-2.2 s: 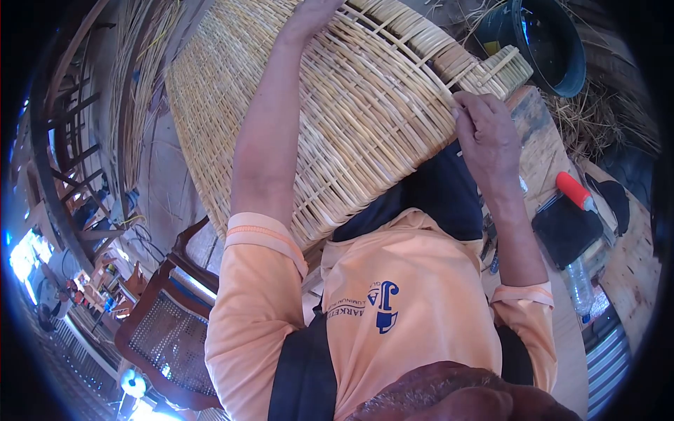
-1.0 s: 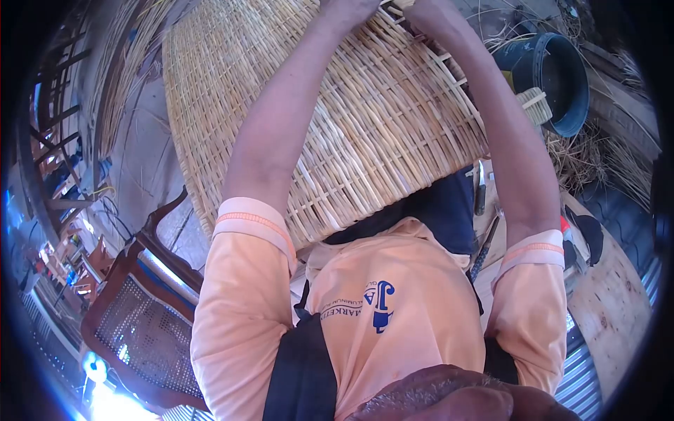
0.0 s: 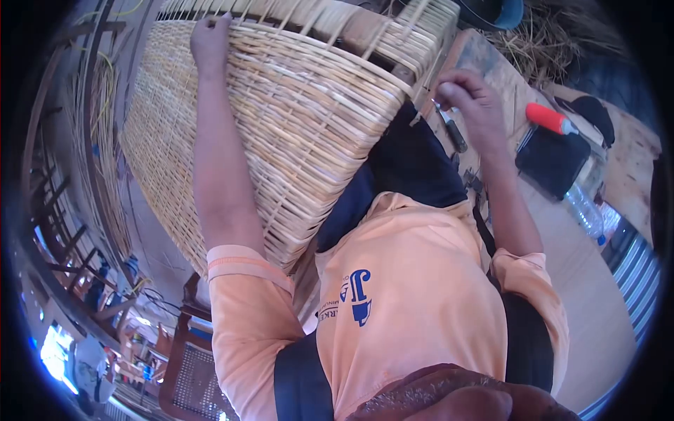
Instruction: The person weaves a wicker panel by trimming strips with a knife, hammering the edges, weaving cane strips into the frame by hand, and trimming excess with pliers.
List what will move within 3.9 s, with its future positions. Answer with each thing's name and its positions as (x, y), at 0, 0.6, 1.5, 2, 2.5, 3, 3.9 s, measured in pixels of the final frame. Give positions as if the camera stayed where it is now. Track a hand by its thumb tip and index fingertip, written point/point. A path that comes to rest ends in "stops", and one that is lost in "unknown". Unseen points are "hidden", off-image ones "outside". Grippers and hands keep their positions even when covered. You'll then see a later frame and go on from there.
woven wicker panel: (274, 126) (264, 125) (242, 126) (242, 126) (242, 126) (242, 126) (257, 146)
hammer with dark handle: (491, 172) (491, 172) (491, 172) (491, 172) (491, 152) (501, 153) (484, 126)
small white nail packet: hidden (510, 144) (501, 125) (511, 113) (507, 117) (494, 98) (490, 97)
left hand: (227, 16)/(226, 23) (228, 14)/(216, 15) (471, 173)/(482, 161) (492, 113)/(509, 104) (494, 114)/(506, 103) (498, 102)/(490, 90) (374, 76)/(372, 58)
right hand: (442, 83)/(436, 79) (430, 106)/(424, 109) (502, 120)/(500, 124) (501, 105)/(502, 118) (492, 157)/(498, 148) (505, 165)/(506, 156) (495, 141)/(477, 134)

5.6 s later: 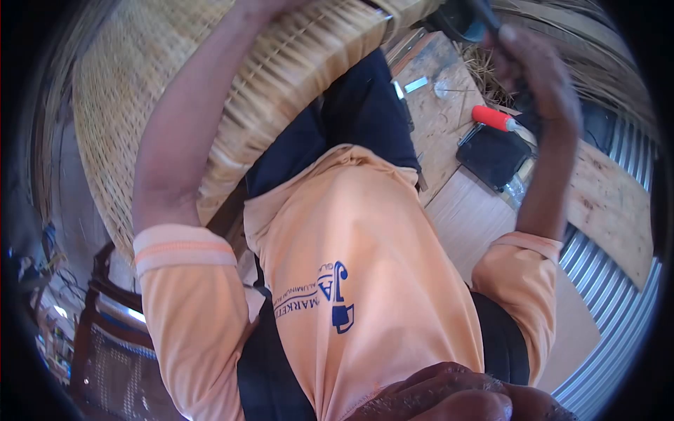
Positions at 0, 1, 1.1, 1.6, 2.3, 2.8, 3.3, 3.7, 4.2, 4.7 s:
woven wicker panel: (216, 95) (245, 40) stops
hammer with dark handle: (495, 26) (463, 116) (477, 116) (483, 87) (475, 27) (470, 69) (468, 59) (472, 72) (472, 85) (471, 140)
left hand: outside (429, 100)/(428, 99) (426, 90)/(425, 88) (416, 58)/(410, 55) (427, 55)/(421, 39) (462, 44)/(457, 15) (419, 67)/(405, 52) (432, 62)/(426, 39) (453, 61)/(447, 36) (426, 59)/(410, 42)
right hand: (501, 28)/(488, 46) (459, 115)/(456, 104) (471, 116)/(467, 103) (477, 67)/(471, 58) (470, 25)/(465, 26) (473, 58)/(462, 54) (467, 64)/(466, 55) (472, 81)/(474, 69) (472, 92)/(471, 82) (468, 144)/(469, 136)

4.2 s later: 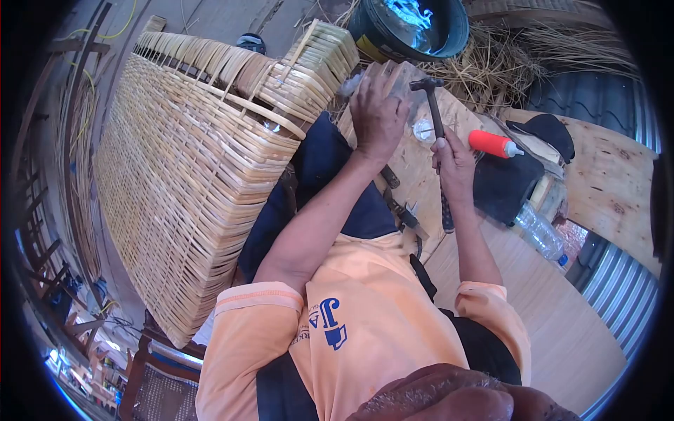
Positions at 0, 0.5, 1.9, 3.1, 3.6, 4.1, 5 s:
woven wicker panel: (195, 168) (195, 168) (197, 160) (208, 165) (200, 164) (191, 168) (187, 172)
hammer with dark handle: (438, 132) (456, 188) (437, 202) stops
knife with dark handle: (390, 176) (390, 176) (409, 179) (293, 128) (385, 124) (331, 153) (387, 159)
left hand: (408, 109)/(393, 81) (388, 108)/(369, 91) (170, 66)/(166, 77) (162, 70)/(164, 72) (157, 58)/(162, 67) (168, 65)/(163, 70) (167, 65)/(163, 72)
right hand: (438, 141)/(438, 125) (452, 195)/(455, 182) (396, 186)/(399, 176) (289, 140)/(291, 129) (372, 137)/(372, 123) (338, 173)/(334, 154) (376, 165)/(380, 153)

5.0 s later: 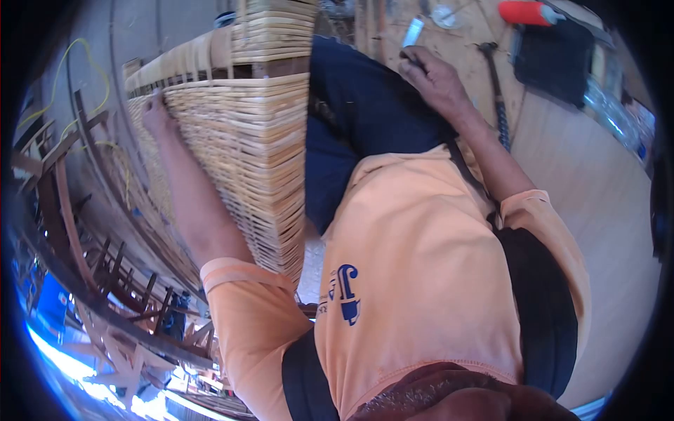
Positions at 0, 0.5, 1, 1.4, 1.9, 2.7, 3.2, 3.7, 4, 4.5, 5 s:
woven wicker panel: (232, 158) (232, 147) (237, 147) (241, 148) (246, 148) (255, 144) (240, 140) (237, 173) (247, 183) (210, 176) (197, 172)
hammer with dark handle: (497, 95) (495, 86) (437, 81) (386, 89) (352, 79) (314, 57) (506, 104) (501, 96) stops
knife with dark handle: (414, 58) (472, 79) (472, 79) (472, 79) (472, 79) (472, 79) (472, 79) (472, 79) (474, 70) (395, 44) (219, 68)
left hand: (158, 89)/(159, 96) (149, 92)/(155, 92) (154, 95)/(160, 96) (154, 96)/(159, 98) (152, 96)/(158, 98) (156, 93)/(163, 95) (155, 88)/(159, 95) (185, 75)/(179, 72) (266, 67)/(229, 62) (190, 106)/(188, 86) (192, 99)/(189, 78)
right hand: (405, 68)/(404, 54) (493, 92)/(499, 88) (435, 108)/(427, 94) (373, 103)/(373, 90) (363, 102)/(367, 88) (312, 106)/(345, 94) (500, 112)/(502, 109) (492, 97)/(501, 84) (476, 85)/(482, 71) (419, 63)/(408, 36) (223, 69)/(219, 43)

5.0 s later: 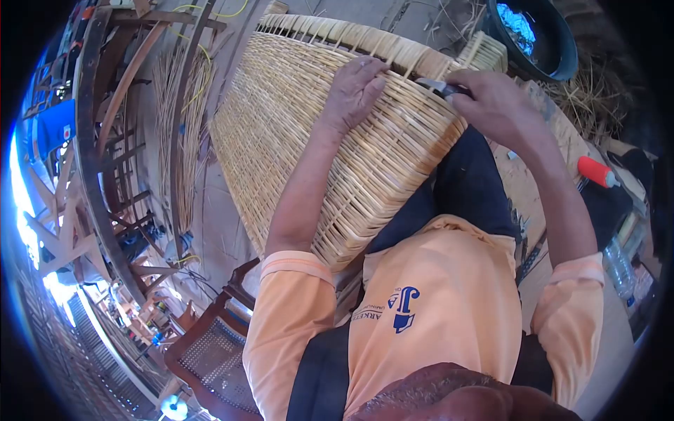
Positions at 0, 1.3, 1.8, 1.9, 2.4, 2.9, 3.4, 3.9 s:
woven wicker panel: (332, 137) (333, 133) (345, 145) (343, 151) (348, 149) (341, 160) (336, 179) (336, 187)
knife with dark handle: (442, 88) (467, 120) (521, 162) (530, 189) (541, 220) (536, 225) stops
cutting pliers: (521, 233) (521, 233) (521, 233) (521, 233) (521, 233) (522, 234) (521, 238) (564, 252)
left hand: (384, 83)/(383, 65) (324, 47)/(317, 42) (316, 53)/(312, 48) (317, 49)/(302, 45) (332, 89)/(320, 85) (381, 129)/(352, 108) (453, 166)/(435, 110) (399, 158)/(372, 123)
right hand: (458, 96)/(454, 73) (476, 142)/(472, 114) (519, 180)/(520, 174) (532, 203)/(534, 198) (536, 231)/(541, 228) (516, 239)/(523, 232) (522, 244)/(526, 237) (566, 244)/(567, 239)

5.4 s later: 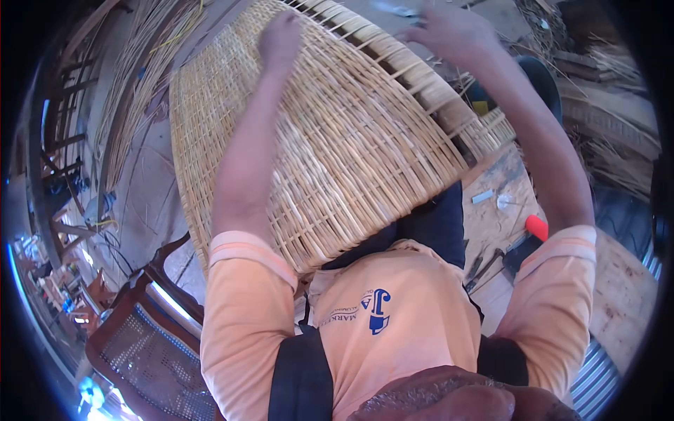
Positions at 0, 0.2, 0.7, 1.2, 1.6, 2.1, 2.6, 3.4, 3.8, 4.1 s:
woven wicker panel: (321, 137) (312, 140) (278, 133) (266, 142) (260, 155) (263, 134) (286, 148) (303, 195) stops
cutting pliers: (411, 15) (556, 145) (465, 261) hidden hidden hidden (468, 256) stops
thin cane strip: hidden hidden hidden hidden (440, 102) (591, 153) (582, 180) (317, 262) (200, 256) (161, 286)
left hand: (296, 19)/(293, 18) (187, 99)/(183, 96) (196, 216)/(197, 209) (205, 229)/(209, 225) (205, 224)/(211, 224) (209, 241)/(217, 237) (211, 262)/(223, 258) (138, 253)/(146, 246) (200, 201)/(206, 195) (177, 189)/(192, 180)
right hand: (415, 26)/(432, 23) (547, 159)/(548, 155) (465, 266)/(480, 262) (451, 116)/(450, 116) (434, 107)/(434, 104) (600, 151)/(598, 137) (612, 150)/(609, 139) (429, 259)/(435, 249) (584, 192)/(584, 186) (647, 167)/(648, 156)

